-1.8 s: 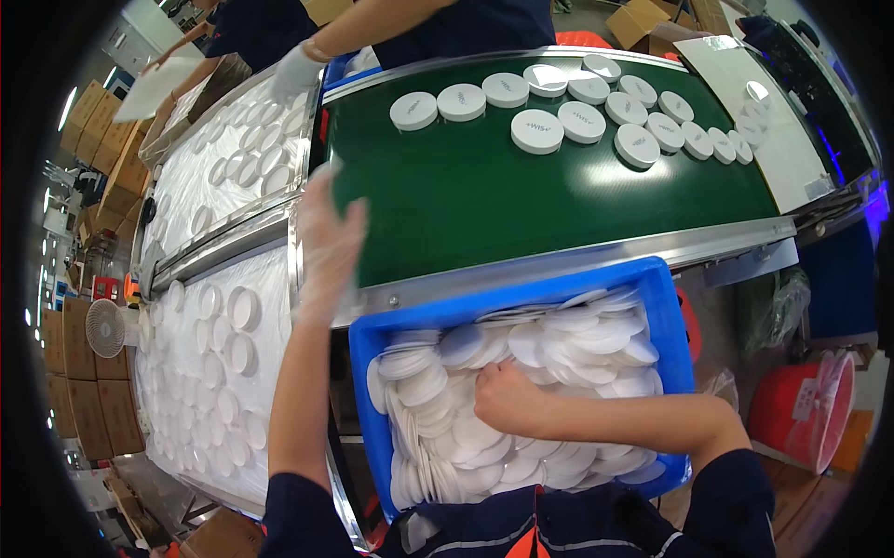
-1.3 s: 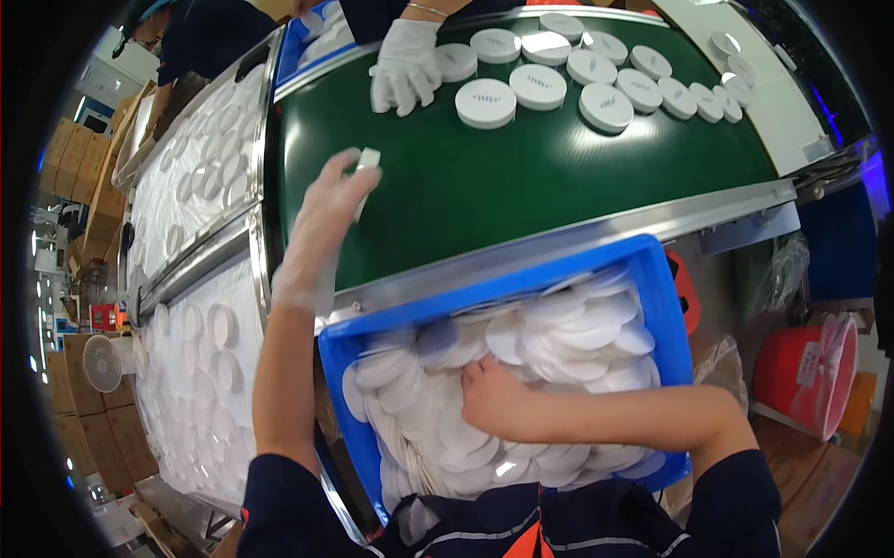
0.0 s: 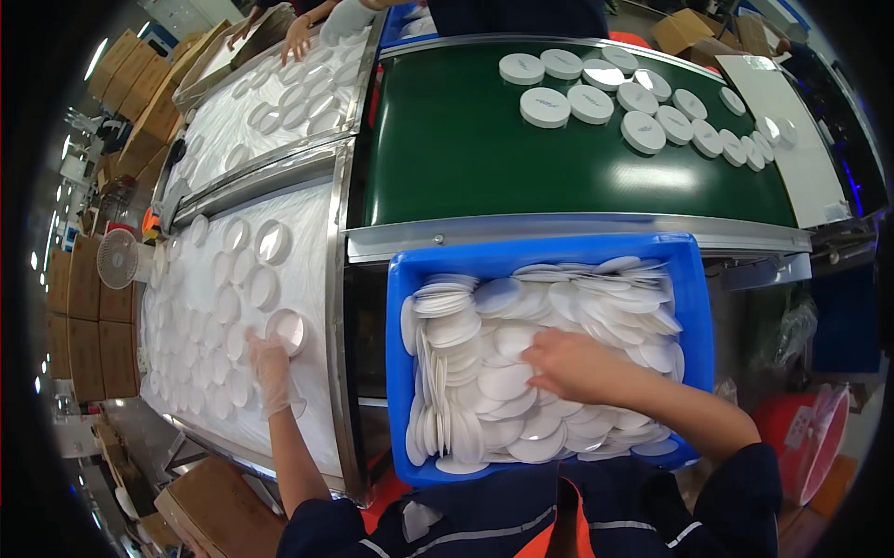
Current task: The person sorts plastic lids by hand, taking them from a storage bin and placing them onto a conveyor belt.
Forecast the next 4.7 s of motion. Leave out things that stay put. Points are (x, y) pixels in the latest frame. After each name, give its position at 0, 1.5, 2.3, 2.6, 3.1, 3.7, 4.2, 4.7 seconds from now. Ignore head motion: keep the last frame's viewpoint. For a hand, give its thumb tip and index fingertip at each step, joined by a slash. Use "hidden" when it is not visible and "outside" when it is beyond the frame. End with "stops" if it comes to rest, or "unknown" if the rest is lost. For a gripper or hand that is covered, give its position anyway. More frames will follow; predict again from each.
white plastic lid: (286, 332) (306, 328) stops
white plastic lid: (545, 106) (446, 359) (437, 374) (430, 365) (434, 379) hidden hidden hidden
white plastic lid: (590, 103) (590, 103) (590, 103) (590, 103) (590, 103) (590, 103) (546, 99) (402, 221)
thin white liner disc: hidden (541, 344) (541, 344) (548, 344) (444, 376) hidden hidden hidden
thin white liner disc: hidden hidden hidden hidden hidden hidden (618, 216) (396, 225)
left hand: (277, 322)/(258, 314) (403, 354)/(445, 324) (406, 380)/(450, 340) (391, 357)/(440, 338) (432, 370)/(422, 342) (289, 372)/(253, 358) (546, 115)/(533, 99) (348, 233)/(359, 220)
right hand: (537, 372)/(547, 361) (549, 403)/(549, 391) (556, 401)/(556, 388) (568, 374)/(567, 374) (465, 382)/(483, 385) (541, 425)/(548, 419) (641, 241)/(642, 257) (545, 316)/(565, 312)

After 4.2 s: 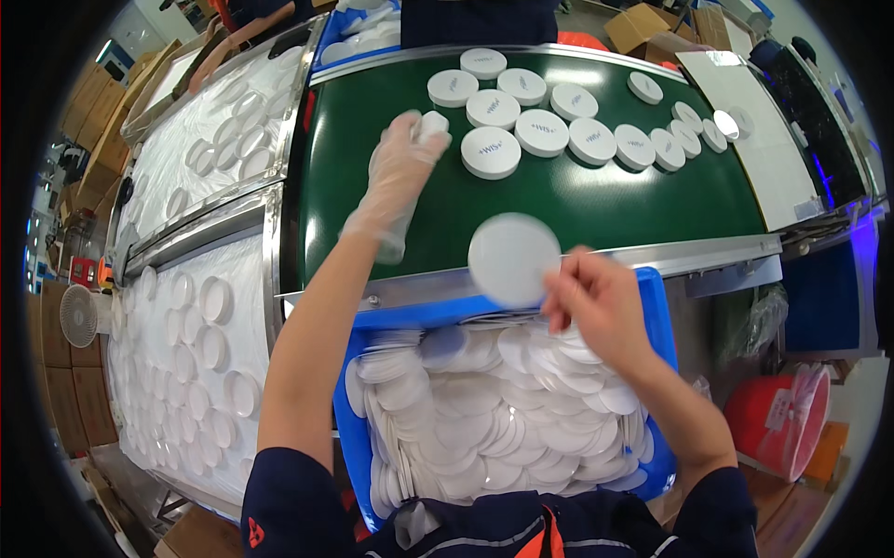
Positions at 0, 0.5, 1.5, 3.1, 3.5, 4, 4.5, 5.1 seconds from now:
white plastic lid: (430, 130) (273, 307) (282, 357) hidden hidden hidden hidden hidden
white plastic lid: (490, 151) (490, 151) (461, 206) (211, 327) (211, 327) (211, 327) hidden hidden
white plastic lid: (541, 133) (541, 133) (541, 133) (541, 133) (588, 268) (276, 340) (283, 335) hidden
thin white liner disc: (514, 259) (275, 309) (282, 357) hidden hidden hidden hidden hidden
thin white liner disc: hidden hidden hidden (548, 340) (612, 260) (276, 340) (283, 334) hidden
left hand: (441, 142)/(429, 123) (250, 304)/(261, 285) (452, 180)/(469, 175) (406, 202)/(377, 169) (550, 224)/(576, 226) (251, 331)/(243, 324) (271, 343)/(252, 332) (527, 166)/(495, 110)
right hand: (544, 283)/(548, 298) (451, 367)/(474, 359) (539, 359)/(541, 352) (576, 343)/(575, 347) (644, 262)/(640, 282) (571, 421)/(594, 408) (564, 437)/(577, 421) (544, 439)/(547, 423)

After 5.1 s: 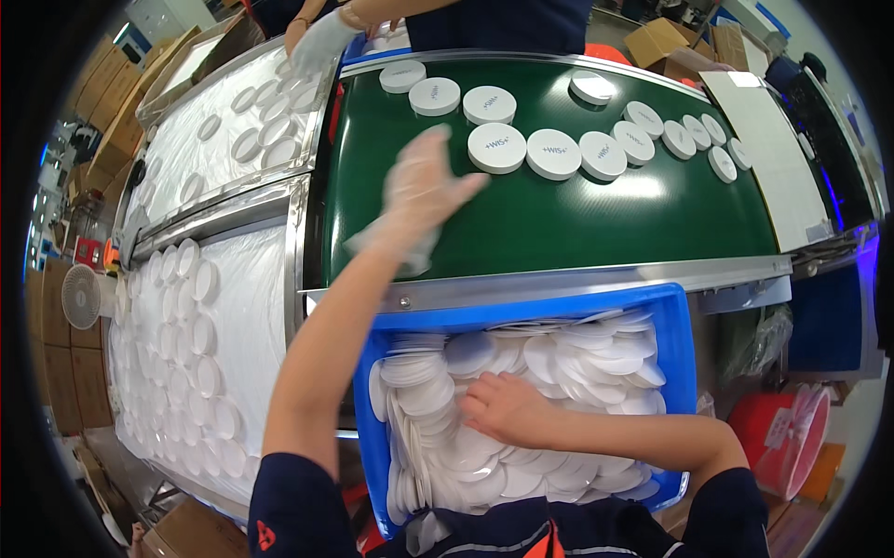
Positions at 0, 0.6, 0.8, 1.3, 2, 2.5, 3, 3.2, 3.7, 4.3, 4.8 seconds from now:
white plastic lid: (496, 146) (334, 294) (309, 341) (305, 352) (233, 336) stops
white plastic lid: (553, 153) (553, 153) (553, 153) (553, 153) (553, 153) (484, 159) (416, 263) (269, 302) (270, 341) stops
white plastic lid: (602, 155) (602, 155) (602, 155) (602, 155) (602, 155) (602, 155) (602, 155) (602, 155) (602, 155) (522, 387) (503, 412)
thin white liner disc: hidden hidden hidden hidden hidden hidden (426, 263) (271, 302) (270, 341) stops
left hand: (470, 173)/(443, 126) (315, 298)/(342, 258) (268, 338)/(319, 309) (269, 352)/(317, 320) (221, 325)/(208, 313) (506, 182)/(484, 131) (408, 233)/(418, 227) (263, 299)/(272, 281) (437, 220)/(407, 171) (505, 448)/(512, 334) (501, 467)/(504, 362)
right hand: (475, 417)/(478, 403) (478, 366)/(483, 365) (474, 365)/(478, 362) (425, 364)/(423, 361) (449, 389)/(458, 385) (475, 397)/(487, 392) (469, 298)/(502, 298) (483, 400)/(496, 389) (516, 422)/(514, 410) (557, 396)/(554, 386) (543, 414)/(546, 403)

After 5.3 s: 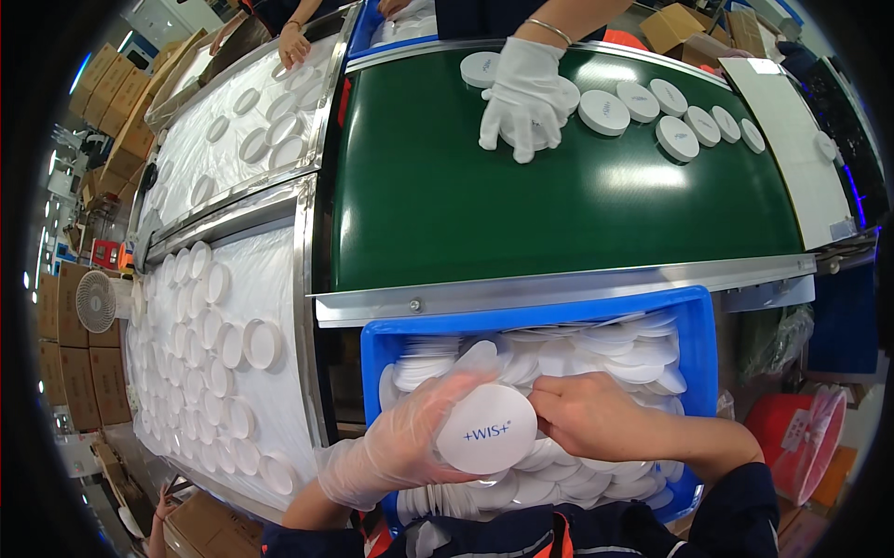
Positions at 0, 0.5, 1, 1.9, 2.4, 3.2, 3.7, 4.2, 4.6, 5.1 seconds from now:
white plastic lid: (486, 428) (485, 432) (488, 435) (235, 287) (254, 270) stops
white plastic lid: (562, 95) (562, 95) (562, 95) (562, 95) (497, 90) (413, 288) (290, 345) stops
white plastic lid: (603, 112) (603, 112) (603, 112) (603, 112) (603, 112) (603, 112) (603, 112) (573, 112) (516, 361) (416, 435)
left hand: (488, 472)/(487, 374) (488, 481)/(487, 378) (490, 482)/(489, 382) (229, 285)/(236, 279) (495, 124)/(465, 76) (402, 264)/(391, 243) (268, 303)/(246, 287) (546, 125)/(508, 94) (399, 338)/(443, 287) (368, 419)/(410, 367)
right hand: (538, 421)/(542, 411) (539, 425)/(542, 415) (540, 425)/(542, 417) (519, 393)/(548, 389) (479, 384)/(481, 385) (514, 342)/(542, 345) (505, 380)/(505, 379) (552, 426)/(552, 412) (537, 410)/(541, 378) (543, 404)/(535, 379)

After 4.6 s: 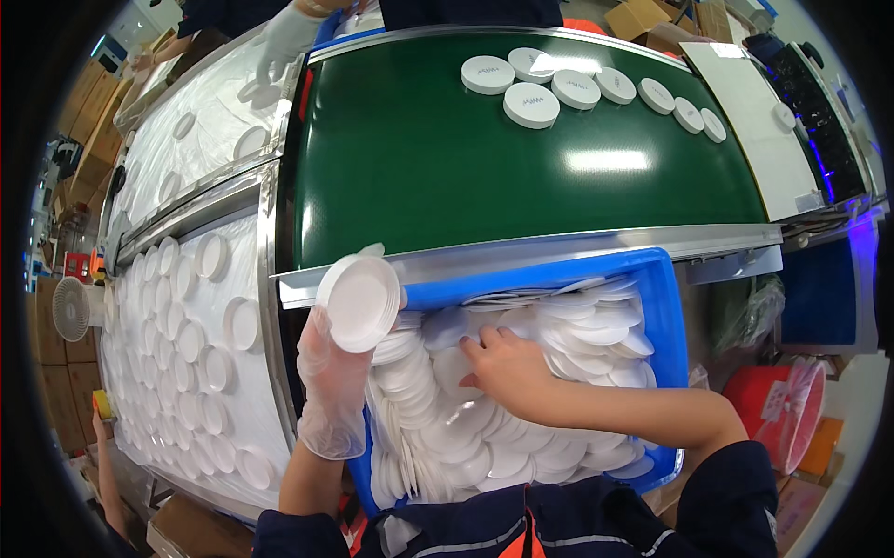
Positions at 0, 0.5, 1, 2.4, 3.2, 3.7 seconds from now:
white plastic lid: (359, 301) (332, 373) (319, 382) (326, 378) (240, 415) (205, 382)
left hand: (307, 301)/(356, 258) (294, 382)/(338, 337) (283, 393)/(346, 332) (283, 373)/(346, 320) (221, 410)/(231, 400) (386, 137)/(372, 93)
right hand: (470, 379)/(470, 347) (476, 374)/(464, 349) (484, 370)/(482, 324) (463, 356)/(461, 342) (453, 374)/(480, 361) (457, 382)/(455, 377)

